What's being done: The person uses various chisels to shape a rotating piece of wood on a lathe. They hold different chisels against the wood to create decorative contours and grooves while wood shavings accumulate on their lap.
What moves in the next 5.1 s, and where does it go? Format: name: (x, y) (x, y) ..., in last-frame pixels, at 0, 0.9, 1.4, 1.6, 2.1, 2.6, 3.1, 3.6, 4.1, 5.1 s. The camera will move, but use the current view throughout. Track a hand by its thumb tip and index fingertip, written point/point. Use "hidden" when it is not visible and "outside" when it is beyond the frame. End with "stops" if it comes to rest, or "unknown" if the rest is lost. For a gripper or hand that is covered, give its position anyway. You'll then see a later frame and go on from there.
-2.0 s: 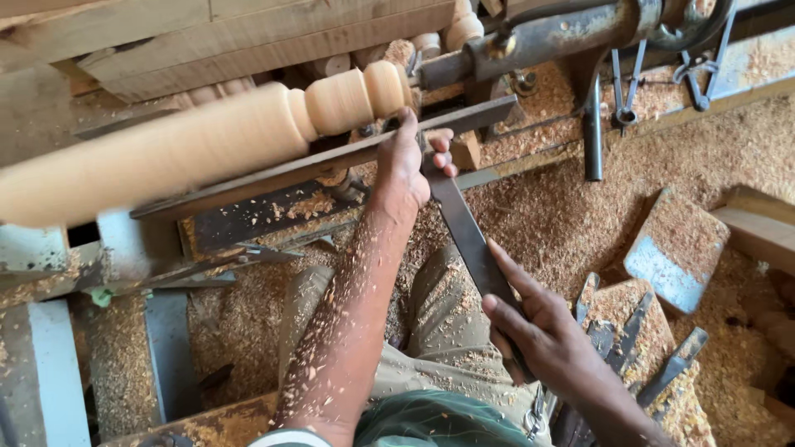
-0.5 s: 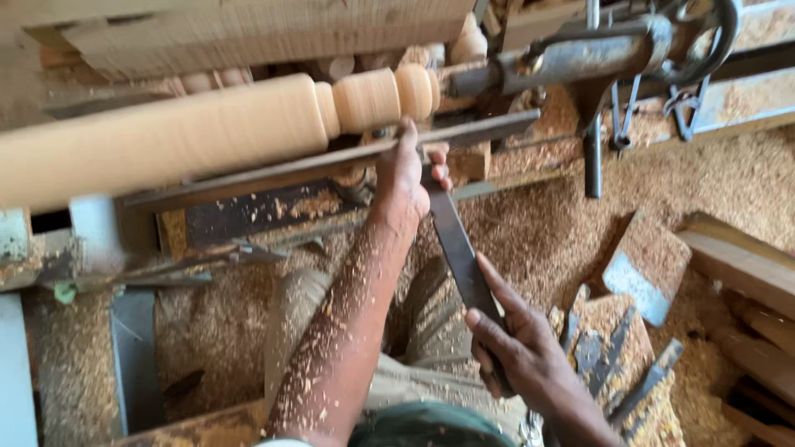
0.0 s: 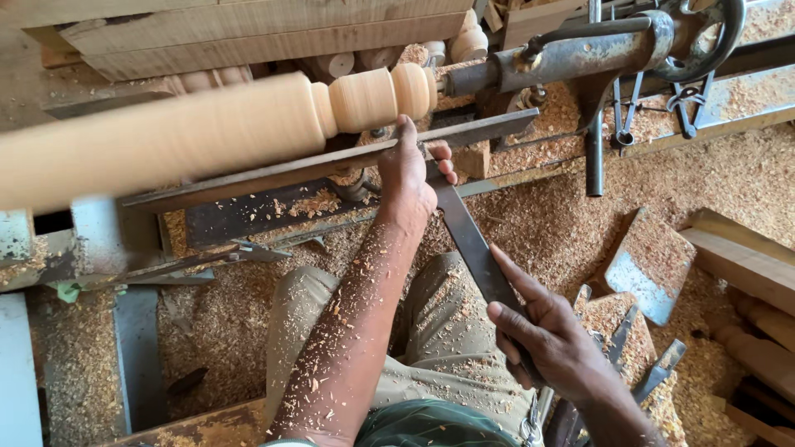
long flat steel chisel: (473, 252) (455, 260) (478, 232) (449, 253) (484, 240) (456, 257) (490, 280) (630, 352) (561, 380) (563, 366)
short tapered steel chisel: hidden (552, 339) (552, 339) (552, 339) (552, 339) (552, 339) (552, 339) (552, 339) (552, 339) (568, 381)
left hand: (404, 115)/(418, 125) (394, 122)/(432, 147) (381, 124)/(420, 139) (391, 119)/(431, 147) (393, 121)/(436, 139) (401, 115)/(438, 138) (409, 136)/(441, 160) (384, 274)/(384, 262) (352, 307)/(358, 303) (485, 380)/(499, 355)
right hand: (490, 306)/(492, 250) (474, 332)/(478, 270) (517, 303)/(500, 244) (462, 334)/(469, 276) (524, 310)/(514, 253) (462, 320)/(470, 261) (506, 332)/(504, 269) (621, 400)/(612, 417) (536, 428)/outside (594, 329)/(610, 330)

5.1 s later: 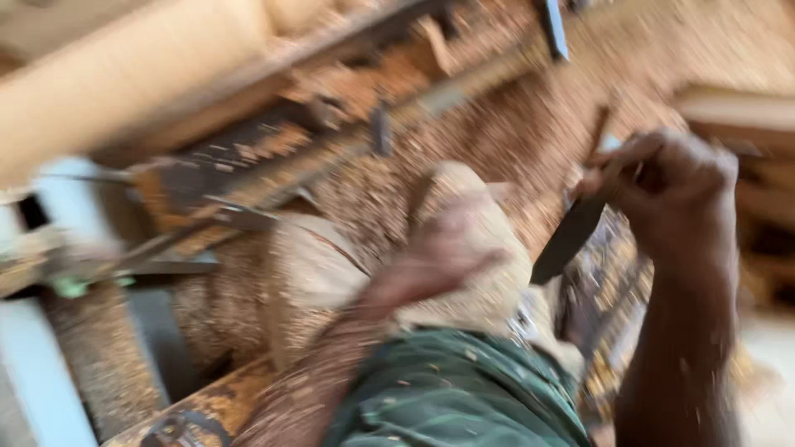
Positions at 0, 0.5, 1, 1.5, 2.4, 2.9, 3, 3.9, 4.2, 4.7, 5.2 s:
long flat steel chisel: (570, 251) (569, 224) stops
short tapered steel chisel: (578, 223) (404, 116) (396, 114) (391, 106) (385, 114) (382, 104) (386, 107) (406, 99) (390, 115) (397, 108) (402, 106)
left hand: (499, 255)/(508, 225) (369, 57)/(406, 77) (345, 48)/(375, 62) (351, 33)/(381, 51) (358, 38)/(371, 50) (359, 31)/(379, 50) (360, 33)/(381, 52) (334, 53)/(367, 64) (343, 44)/(367, 53) (345, 49)/(372, 63) (337, 51)/(365, 62)
right hand: (593, 170)/(607, 166) (423, 151)/(426, 92) (399, 131)/(403, 87) (392, 121)/(399, 76) (375, 134)/(392, 84) (372, 128)/(390, 79) (374, 127)/(393, 77) (411, 116)/(408, 78) (389, 138)/(396, 88) (408, 132)/(408, 90) (405, 122)/(406, 82)

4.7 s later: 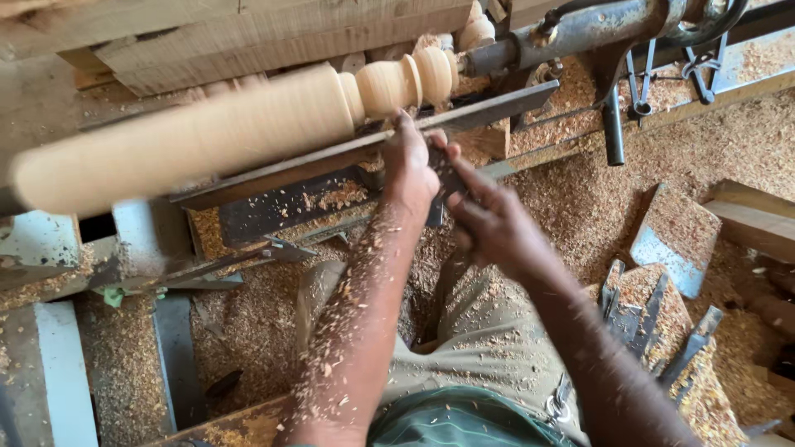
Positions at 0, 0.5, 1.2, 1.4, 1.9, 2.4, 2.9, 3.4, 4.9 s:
short tapered steel chisel: (445, 174) (455, 166) (437, 166) (444, 168) (424, 170) (411, 169) (449, 150) (437, 165) (521, 164)
left hand: (399, 107)/(422, 120) (391, 109)/(415, 119) (411, 101)/(431, 122) (399, 107)/(426, 126) (418, 106)/(435, 125) (418, 105)/(440, 128) (415, 103)/(442, 113) (408, 100)/(438, 120) (419, 124)/(421, 141)
right hand: (456, 204)/(458, 161) (455, 197)/(458, 154) (434, 204)/(452, 158) (453, 196)/(457, 156) (426, 210)/(448, 164) (420, 206)/(445, 162) (478, 177)/(468, 137) (452, 198)/(461, 155) (513, 211)/(498, 177)

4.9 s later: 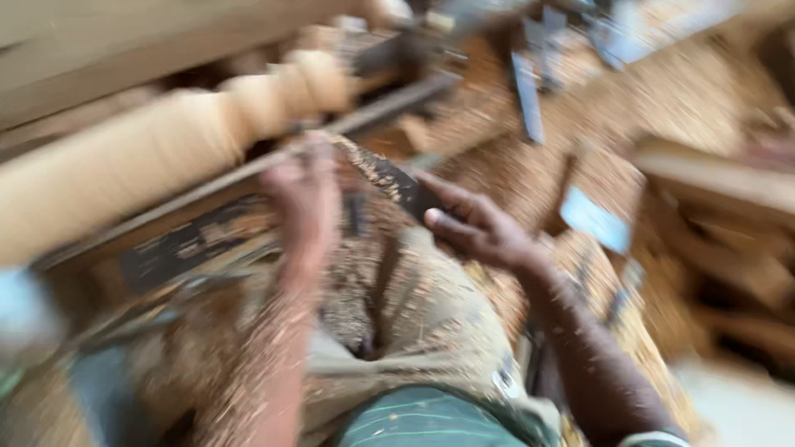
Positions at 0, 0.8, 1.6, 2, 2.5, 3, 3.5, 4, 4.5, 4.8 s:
short tapered steel chisel: (400, 189) (641, 388) (564, 362) stops
wide chisel with dark wooden handle: (576, 350) (576, 350) (447, 235) (358, 209) (367, 196) (387, 187) (392, 186) (391, 185) (398, 186) (390, 190)
left hand: (332, 136)/(340, 153) (497, 252)/(474, 236) (418, 201)/(425, 215) (312, 156)/(340, 164) (309, 148)/(330, 150) (323, 145)/(338, 149) (325, 141)/(345, 162) (319, 145)/(342, 171) (330, 146)/(352, 167) (326, 148)/(347, 165)
right hand: (436, 219)/(420, 184) (611, 400)/(631, 392) (454, 270)/(446, 226) (347, 240)/(350, 192) (355, 226)/(347, 177) (381, 202)/(360, 163) (390, 198)/(369, 165) (390, 198)/(371, 165) (393, 201)/(372, 163) (381, 210)/(365, 170)

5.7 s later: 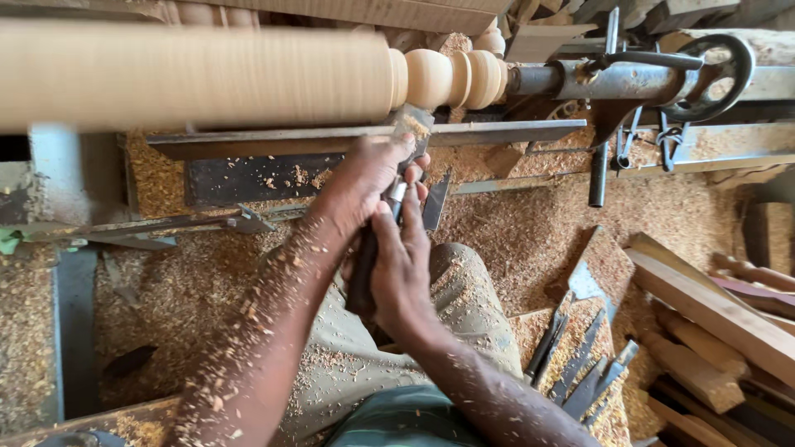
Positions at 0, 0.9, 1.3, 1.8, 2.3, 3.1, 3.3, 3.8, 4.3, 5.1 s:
wide chisel with dark wooden handle: (396, 191) (399, 192) (411, 191) (396, 199) (418, 197) (462, 185) (455, 187) (415, 193) (412, 198) (461, 185)
left hand: (409, 132)/(420, 148) (417, 135)/(423, 142) (415, 137)/(420, 146) (404, 141)/(416, 163) (411, 143)/(421, 151) (435, 139)/(451, 152) (428, 139)/(442, 150) (406, 143)/(416, 155) (410, 147)/(421, 163) (437, 139)/(449, 149)
right hand: (381, 214)/(399, 179) (380, 210)/(393, 174) (408, 212)/(416, 176) (389, 218)/(410, 178) (423, 220)/(432, 176) (488, 202)/(461, 168) (477, 211)/(456, 172) (424, 220)/(424, 181) (415, 224)/(424, 181) (484, 206)/(458, 168)

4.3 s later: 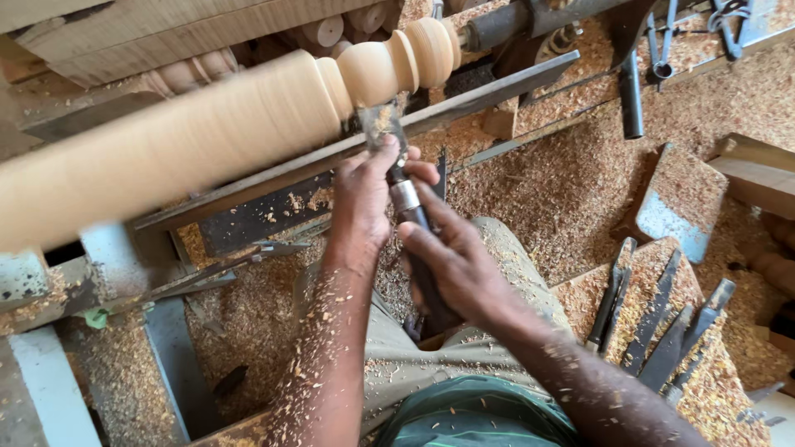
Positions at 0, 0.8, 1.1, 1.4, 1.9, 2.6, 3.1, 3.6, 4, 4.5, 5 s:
wide chisel with dark wooden handle: (404, 196) (455, 167) (438, 176) (414, 188) (400, 196) (395, 200) (405, 198) (427, 170) (424, 136) (425, 139) (426, 183)
left hand: (388, 140)/(409, 152) (417, 122)/(436, 127) (405, 132)/(421, 137) (388, 139)/(407, 143) (371, 137)/(386, 140) (370, 138)/(389, 141) (375, 141)/(392, 141) (364, 148)/(376, 147) (360, 143)/(374, 141) (360, 142)/(374, 144) (367, 152)/(372, 156)
right hand: (406, 230)/(411, 175) (479, 190)/(446, 149) (459, 204)/(436, 160) (427, 217)/(413, 172) (404, 226)/(402, 176) (400, 232)/(404, 180) (415, 232)/(412, 178) (448, 196)/(425, 147) (450, 153)/(418, 117) (450, 161)/(419, 125) (444, 217)/(432, 165)

